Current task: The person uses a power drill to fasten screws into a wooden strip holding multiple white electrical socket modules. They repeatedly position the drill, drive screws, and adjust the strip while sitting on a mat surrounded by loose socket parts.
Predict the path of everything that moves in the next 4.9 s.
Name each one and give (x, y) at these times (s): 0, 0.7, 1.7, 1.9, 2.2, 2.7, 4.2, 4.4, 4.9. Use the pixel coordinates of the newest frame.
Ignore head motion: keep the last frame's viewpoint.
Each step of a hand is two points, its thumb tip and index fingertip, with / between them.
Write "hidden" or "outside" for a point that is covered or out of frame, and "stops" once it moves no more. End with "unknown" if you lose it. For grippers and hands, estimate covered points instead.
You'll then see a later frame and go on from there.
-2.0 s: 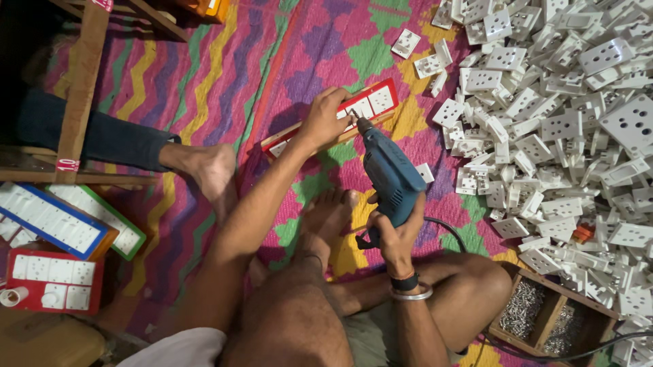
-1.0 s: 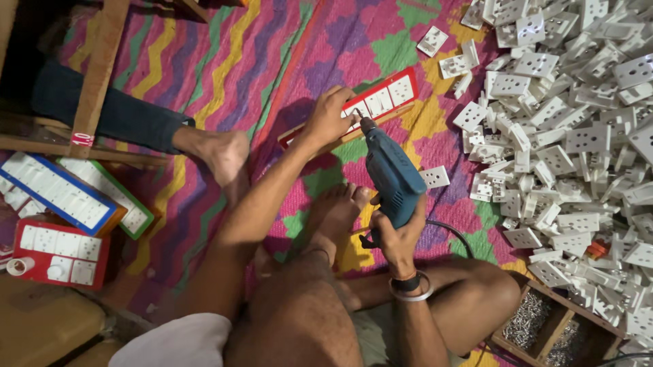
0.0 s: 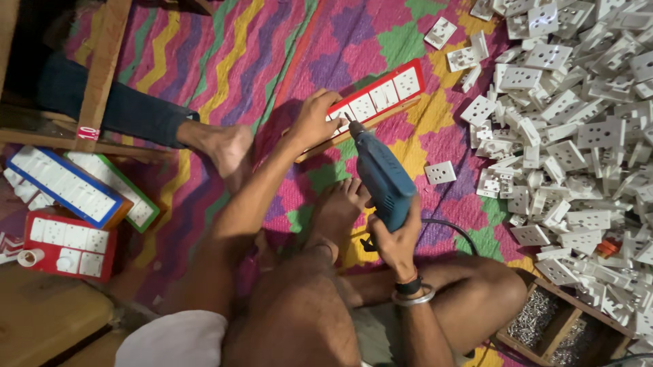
blue corded power drill: (385, 181) (376, 178) (359, 181) (352, 183) (352, 187) (346, 187) (350, 180) (433, 170) (496, 184)
long red plate with white sockets: (356, 110) (353, 108) (349, 106) (349, 111) (347, 112) (349, 111) (356, 99) (367, 100) (389, 43)
long shallow wooden box: (358, 121) (354, 118) (349, 116) (348, 120) (346, 121) (347, 120) (362, 111) (374, 113) (386, 129)
left hand: (342, 118)/(341, 101) (340, 118)/(338, 104) (323, 128)/(319, 112) (322, 130)/(320, 112) (313, 135)/(312, 114) (312, 134)/(307, 120) (308, 133)/(305, 115) (365, 110)/(357, 74) (370, 31)/outside
right hand: (373, 215)/(393, 188) (366, 211)/(387, 183) (353, 217)/(379, 180) (349, 217)/(373, 179) (348, 221)/(371, 184) (344, 222)/(364, 183) (353, 220)/(379, 175) (417, 213)/(432, 182) (477, 204)/(498, 187)

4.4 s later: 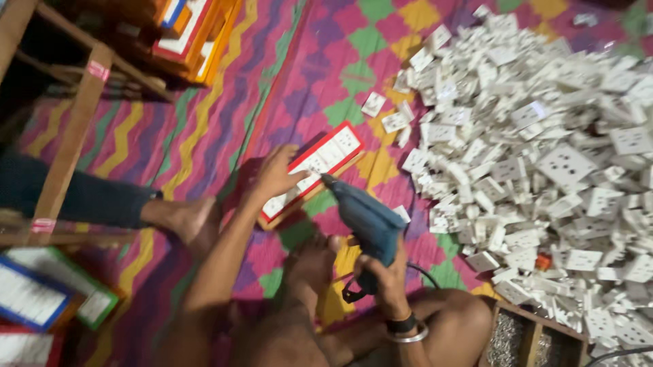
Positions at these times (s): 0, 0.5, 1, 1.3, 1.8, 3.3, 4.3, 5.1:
blue corded power drill: (369, 222) (421, 227) (418, 228) (412, 215) (395, 228) (393, 231) (377, 238) (374, 236)
long red plate with white sockets: (309, 172) (317, 130) (293, 193) (308, 176) (306, 183) (303, 189) stops
long shallow wooden box: (313, 182) (316, 195) (316, 195) (316, 195) (311, 190) (309, 194) stops
left hand: (309, 180)/(298, 153) (301, 123)/(297, 100) (254, 220)/(242, 205) (294, 193)/(279, 178) (344, 168)/(347, 153) (332, 181)/(334, 158) (319, 186)/(318, 167) (319, 186)/(316, 171)
right hand: (363, 262)/(371, 233) (411, 246)/(424, 229) (407, 242)/(417, 227) (397, 239)/(424, 214) (384, 256)/(388, 235) (387, 259)/(382, 237) (372, 269)/(368, 243) (370, 267)/(365, 242)

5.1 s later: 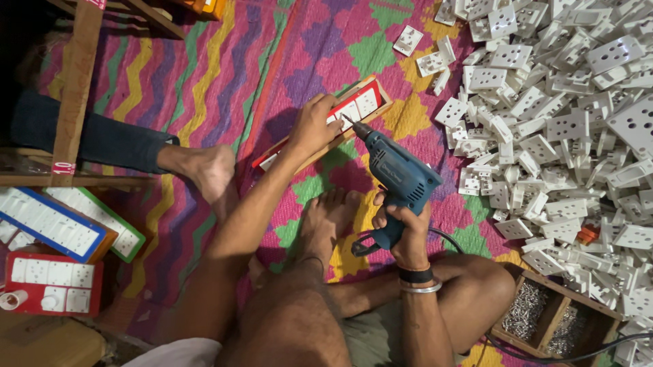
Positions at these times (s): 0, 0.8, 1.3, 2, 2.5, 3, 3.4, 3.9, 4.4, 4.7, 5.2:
blue corded power drill: (399, 176) (390, 180) (381, 180) (368, 186) (367, 185) (395, 182) (437, 161) (431, 140) stops
long shallow wooden box: (329, 129) (327, 128) (327, 126) (331, 126) (331, 128) (327, 128) (323, 123) (316, 118) stops
left hand: (339, 121)/(337, 103) (326, 127)/(327, 107) (323, 126)/(322, 112) (310, 133)/(307, 122) (310, 132)/(308, 119) (311, 144)/(306, 129) (301, 146)/(301, 132) (302, 155)/(299, 143) (296, 93)/(301, 88) (297, 95)/(299, 94) (302, 133)/(299, 131)
right hand: (392, 209)/(388, 182) (381, 215)/(379, 184) (372, 212)/(374, 188) (361, 221)/(362, 193) (359, 217)/(364, 194) (385, 213)/(388, 188) (434, 181)/(428, 167) (319, 153)/(318, 129) (315, 145)/(311, 130) stops

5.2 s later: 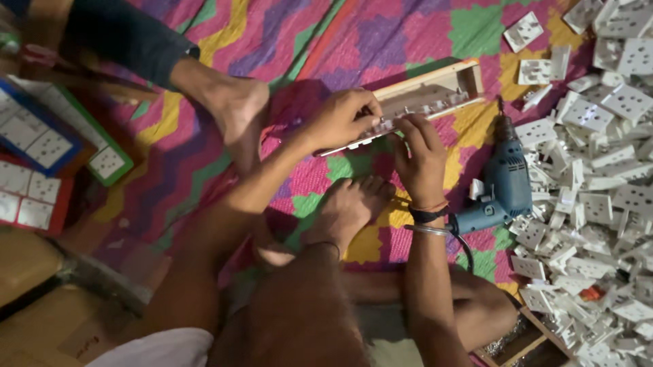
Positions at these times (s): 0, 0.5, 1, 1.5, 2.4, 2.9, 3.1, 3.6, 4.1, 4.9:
blue corded power drill: (507, 183) (507, 183) (507, 183) (507, 183) (507, 183) (507, 183) (507, 183) (507, 183) (507, 183) (498, 173)
left hand: (376, 118)/(374, 113) (380, 127)/(377, 122) (379, 127)/(376, 121) (382, 126)/(378, 121) (381, 127)/(380, 125) (383, 127)/(384, 123) (384, 126)/(384, 121) (380, 127)/(385, 110) (378, 130)/(384, 109) (376, 152)/(381, 139)
right hand: (395, 139)/(398, 124) (393, 139)/(395, 125) (392, 139)/(397, 126) (390, 137)/(397, 125) (391, 136)/(399, 124) (392, 136)/(400, 124) (392, 137)/(400, 124) (393, 139)/(399, 125) (393, 140)/(402, 124) (487, 158)/(512, 152)

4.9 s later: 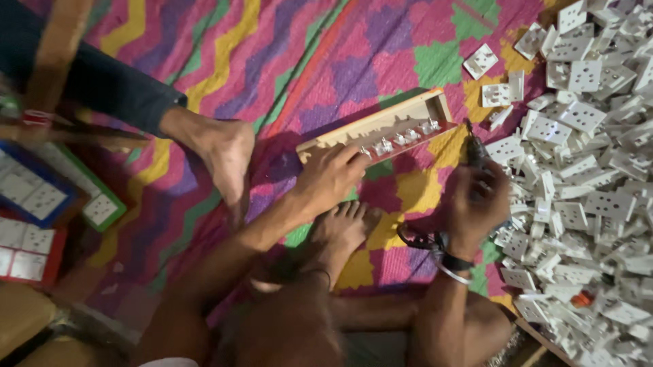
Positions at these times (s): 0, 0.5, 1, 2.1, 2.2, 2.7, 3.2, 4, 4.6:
blue corded power drill: (476, 183) (483, 203) (515, 239) (405, 231) (404, 231) (396, 230) (380, 235) (375, 238) (371, 236)
long red plate with white sockets: (382, 150) (375, 148) (382, 139) (374, 144) (373, 144) (369, 146) stops
long shallow wooden box: (373, 131) (373, 131) (373, 131) (377, 146) stops
left hand: (359, 173)/(363, 161) (355, 160)/(358, 145) (357, 155)/(360, 139) (352, 154)/(355, 138) (351, 155)/(355, 139) (340, 160)/(348, 135) (332, 161)/(334, 144) (321, 160)/(325, 141) (323, 162)/(323, 143)
right hand: (462, 171)/(484, 163) (469, 224)/(489, 225) (478, 274)/(487, 243) (391, 263)/(407, 241) (390, 261)/(406, 240) (385, 264)/(405, 238) (369, 272)/(400, 232) (368, 279)/(395, 233) (364, 276)/(392, 231)

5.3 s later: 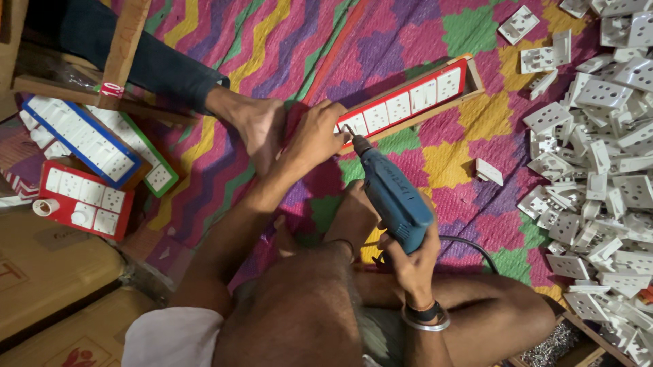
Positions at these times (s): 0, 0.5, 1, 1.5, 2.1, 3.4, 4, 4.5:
blue corded power drill: (395, 199) (395, 198) (395, 199) (390, 198) (380, 204) (409, 217) (552, 240) (554, 225)
long red plate with white sockets: (390, 110) (389, 109) (387, 110) (389, 110) (389, 110) (402, 116) (404, 120) (505, 138)
long shallow wooden box: (402, 114) (402, 113) (399, 114) (400, 114) (400, 115) (408, 126) (405, 128) (500, 150)
left hand: (348, 134)/(344, 116) (348, 134)/(344, 116) (348, 134)/(344, 116) (345, 134)/(340, 119) (328, 136)/(334, 115) (344, 135)/(344, 121) (353, 128)/(343, 124) (539, 203)/(532, 175)
right hand: (385, 238)/(414, 194) (386, 238)/(413, 194) (386, 237)/(413, 193) (386, 237)/(413, 193) (374, 246)/(404, 192) (403, 255)/(434, 214) (525, 254)/(516, 236) (544, 241)/(530, 222)

